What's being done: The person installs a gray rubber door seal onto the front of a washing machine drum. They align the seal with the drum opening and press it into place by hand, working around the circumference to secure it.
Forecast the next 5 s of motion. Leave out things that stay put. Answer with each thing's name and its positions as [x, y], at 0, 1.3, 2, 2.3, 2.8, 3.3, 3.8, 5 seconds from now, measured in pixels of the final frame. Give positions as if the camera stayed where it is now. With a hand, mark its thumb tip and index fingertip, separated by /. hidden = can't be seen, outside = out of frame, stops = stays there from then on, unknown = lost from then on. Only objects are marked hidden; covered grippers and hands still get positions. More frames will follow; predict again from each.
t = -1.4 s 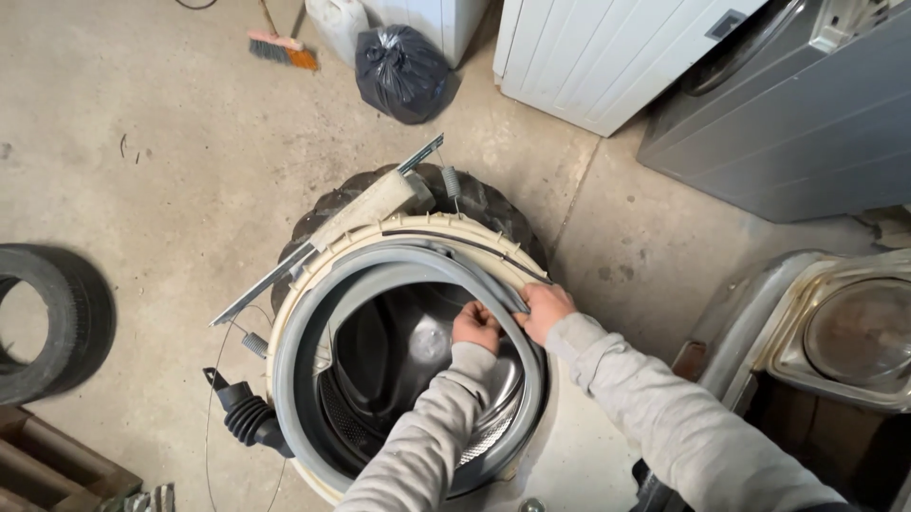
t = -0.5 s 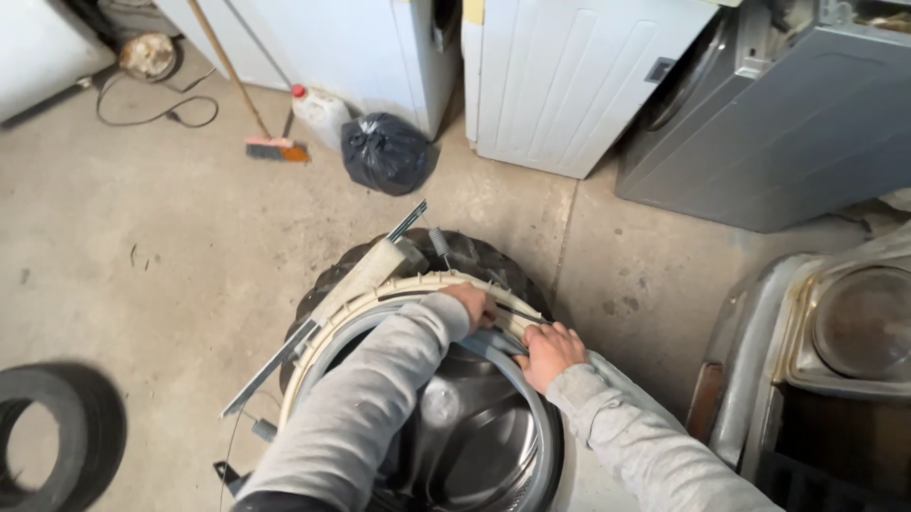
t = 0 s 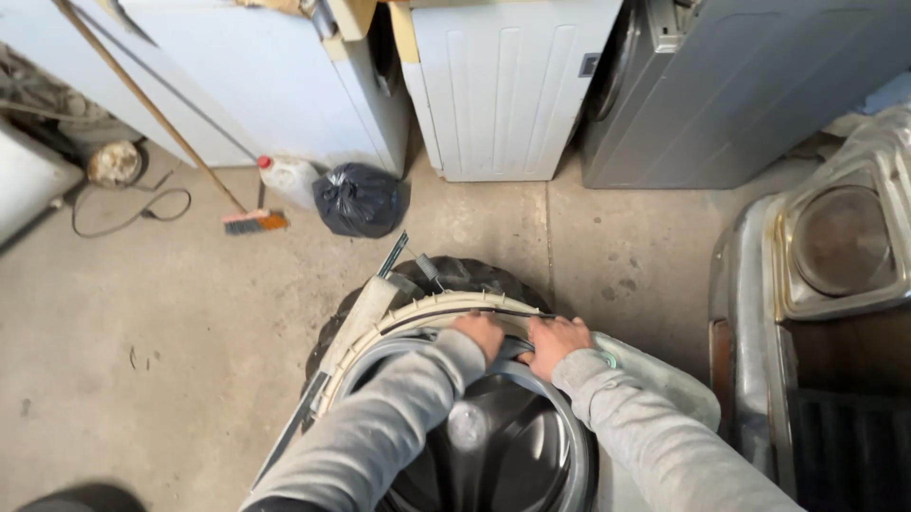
gray rubber door seal: [463, 420] [463, 414] [460, 408] [461, 409] [467, 389] [463, 377] [456, 378] [462, 390]
left hand: [488, 340]/[490, 335] [477, 358]/[466, 335] [480, 351]/[471, 332] [480, 332]/[473, 328] [457, 314]/[437, 312] [428, 353]/[442, 345] [463, 317]/[460, 315] [444, 320]/[431, 314]
right hand: [520, 359]/[534, 338] [520, 365]/[528, 344] [516, 366]/[509, 346] [515, 364]/[505, 338] [518, 361]/[510, 337] [520, 360]/[506, 338] [524, 354]/[509, 334] [522, 352]/[488, 326]

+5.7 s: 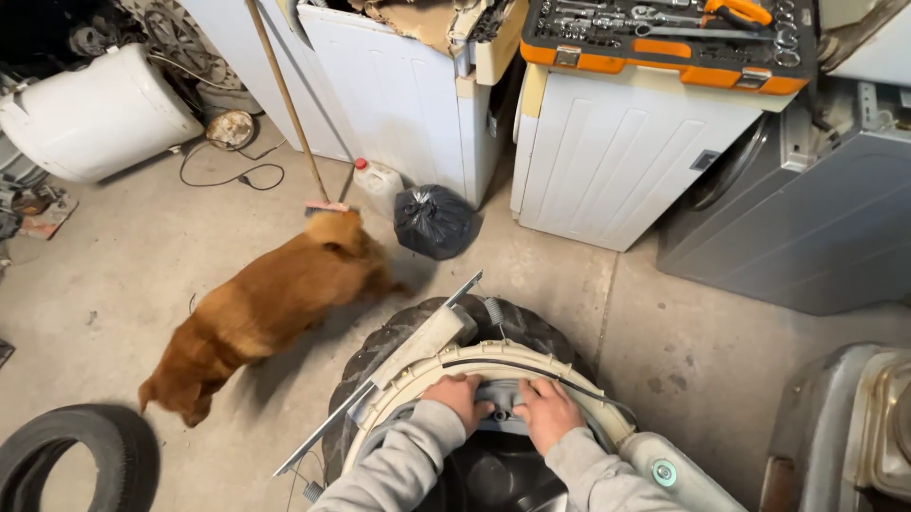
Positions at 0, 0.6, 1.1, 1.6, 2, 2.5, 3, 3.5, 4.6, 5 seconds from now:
left hand: [492, 402]/[481, 380] [493, 400]/[479, 395] [488, 402]/[475, 388] [485, 380]/[475, 377] [490, 375]/[473, 371] [472, 422]/[449, 393] [468, 416]/[460, 409] [453, 392]/[448, 388] [458, 410]/[456, 390] [413, 436]/[411, 433]
right hand: [516, 412]/[520, 382] [516, 411]/[517, 382] [513, 411]/[514, 382] [508, 411]/[513, 381] [498, 407]/[504, 376] [502, 406]/[504, 376] [503, 407]/[503, 376] [498, 406]/[505, 377] [489, 422]/[472, 384] [485, 426]/[473, 383]

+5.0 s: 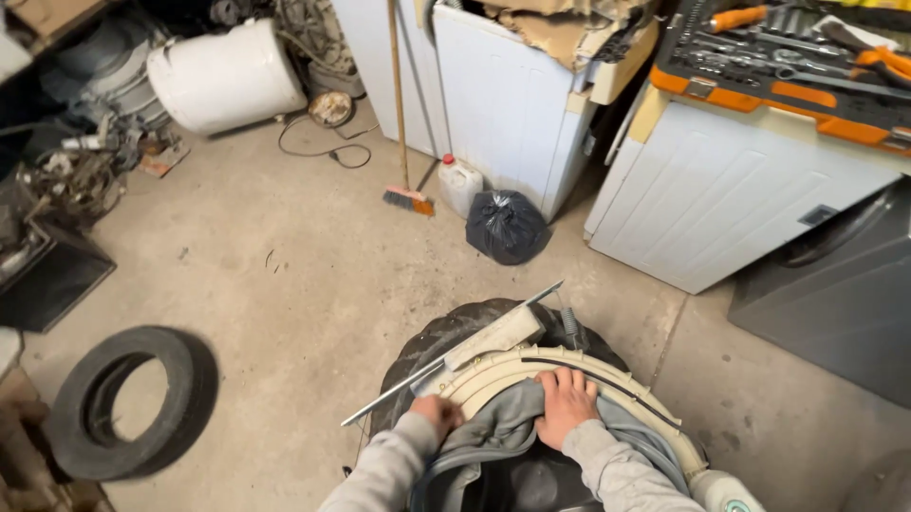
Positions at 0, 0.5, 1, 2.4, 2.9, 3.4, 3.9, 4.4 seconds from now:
gray rubber door seal: [538, 441] [540, 443] [543, 448] [526, 457] [530, 458] [533, 461] [534, 455] [535, 446]
left hand: [466, 419]/[463, 416] [475, 439]/[465, 419] [499, 453]/[473, 436] [478, 422]/[463, 422] [476, 415]/[464, 418] [475, 420]/[460, 424] [467, 408]/[452, 417] [470, 413]/[440, 419]
right hand: [543, 421]/[536, 377] [546, 417]/[538, 379] [545, 414]/[538, 378] [499, 406]/[490, 399] [501, 409]/[488, 394] [502, 423]/[487, 400] stops

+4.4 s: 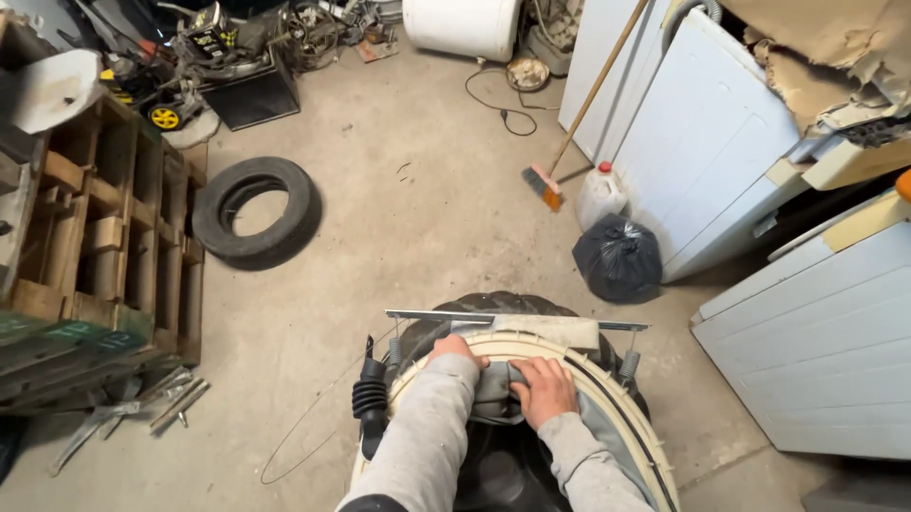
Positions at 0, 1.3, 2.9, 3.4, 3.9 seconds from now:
gray rubber door seal: [524, 427] [503, 445] [483, 461] [461, 453] [466, 471]
left hand: [489, 364]/[461, 353] [454, 450]/[439, 424] unknown
right hand: [514, 390]/[513, 367] [529, 398]/[524, 372] [528, 386]/[532, 360] [514, 396]/[523, 372] [513, 394]/[521, 368]

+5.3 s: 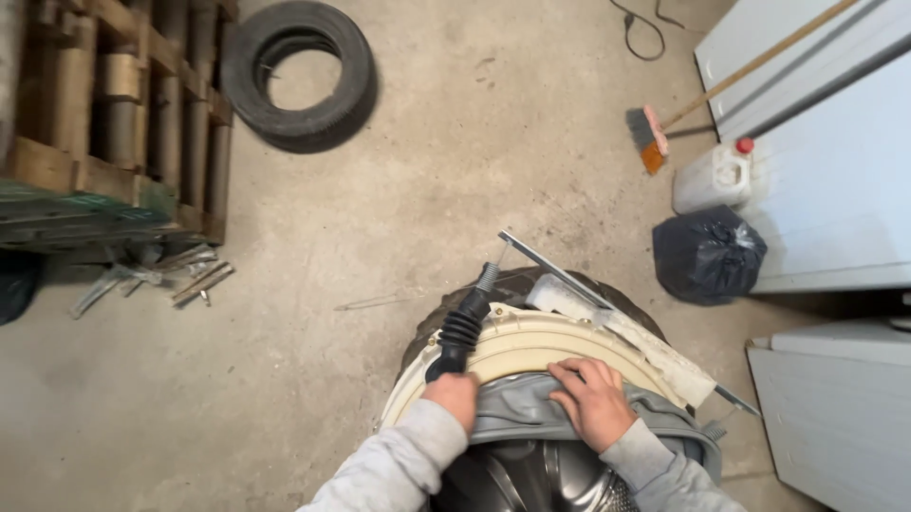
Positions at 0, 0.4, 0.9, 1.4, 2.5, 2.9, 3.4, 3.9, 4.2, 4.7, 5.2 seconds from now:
gray rubber door seal: [562, 434] [559, 431] [545, 442] [527, 451] [524, 460] [530, 452] [530, 449] [517, 435] [547, 441] [548, 431] [542, 436]
left hand: [464, 393]/[469, 392] [463, 434]/[451, 407] [461, 429]/[443, 399] [460, 434]/[445, 414] [436, 410]/[425, 392] [473, 392]/[472, 370] [465, 376]/[462, 369] [461, 375]/[459, 334] [500, 371]/[515, 349] [518, 371]/[513, 362] [515, 375]/[515, 369]
right hand: [554, 399]/[552, 367] [563, 388]/[556, 362] [517, 419]/[495, 381] [520, 415]/[508, 384] [495, 368]/[502, 355] [495, 373]/[500, 359] [489, 372]/[498, 360] [536, 379]/[551, 373] [534, 396]/[549, 367] [531, 385]/[556, 367] [578, 373]/[593, 381]

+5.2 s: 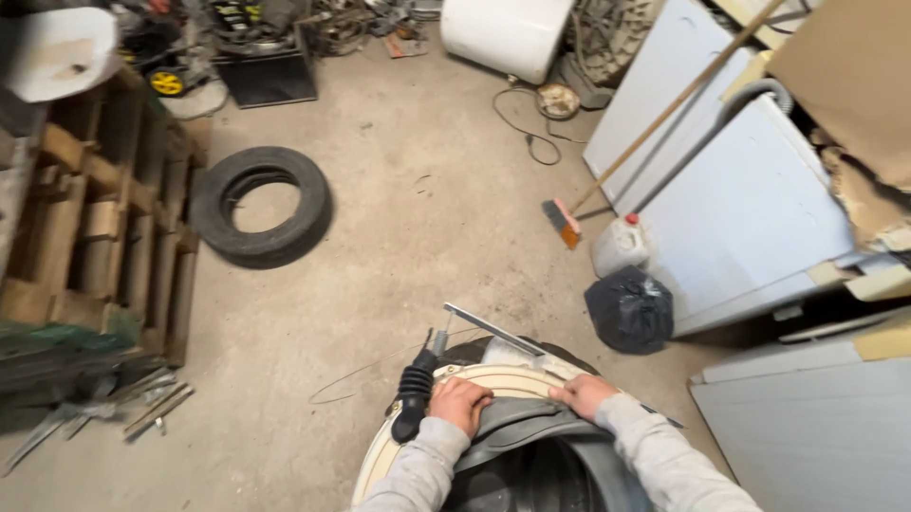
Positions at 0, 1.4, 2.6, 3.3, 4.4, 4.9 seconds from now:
gray rubber door seal: [524, 452] [533, 471] [540, 487] [536, 476] [528, 493] [547, 505]
left hand: [490, 401]/[489, 396] [456, 461]/[426, 403] [439, 456]/[418, 424] outside outside outside/[389, 499]
right hand: [544, 393]/[558, 399] [631, 484]/[642, 475] outside outside outside outside

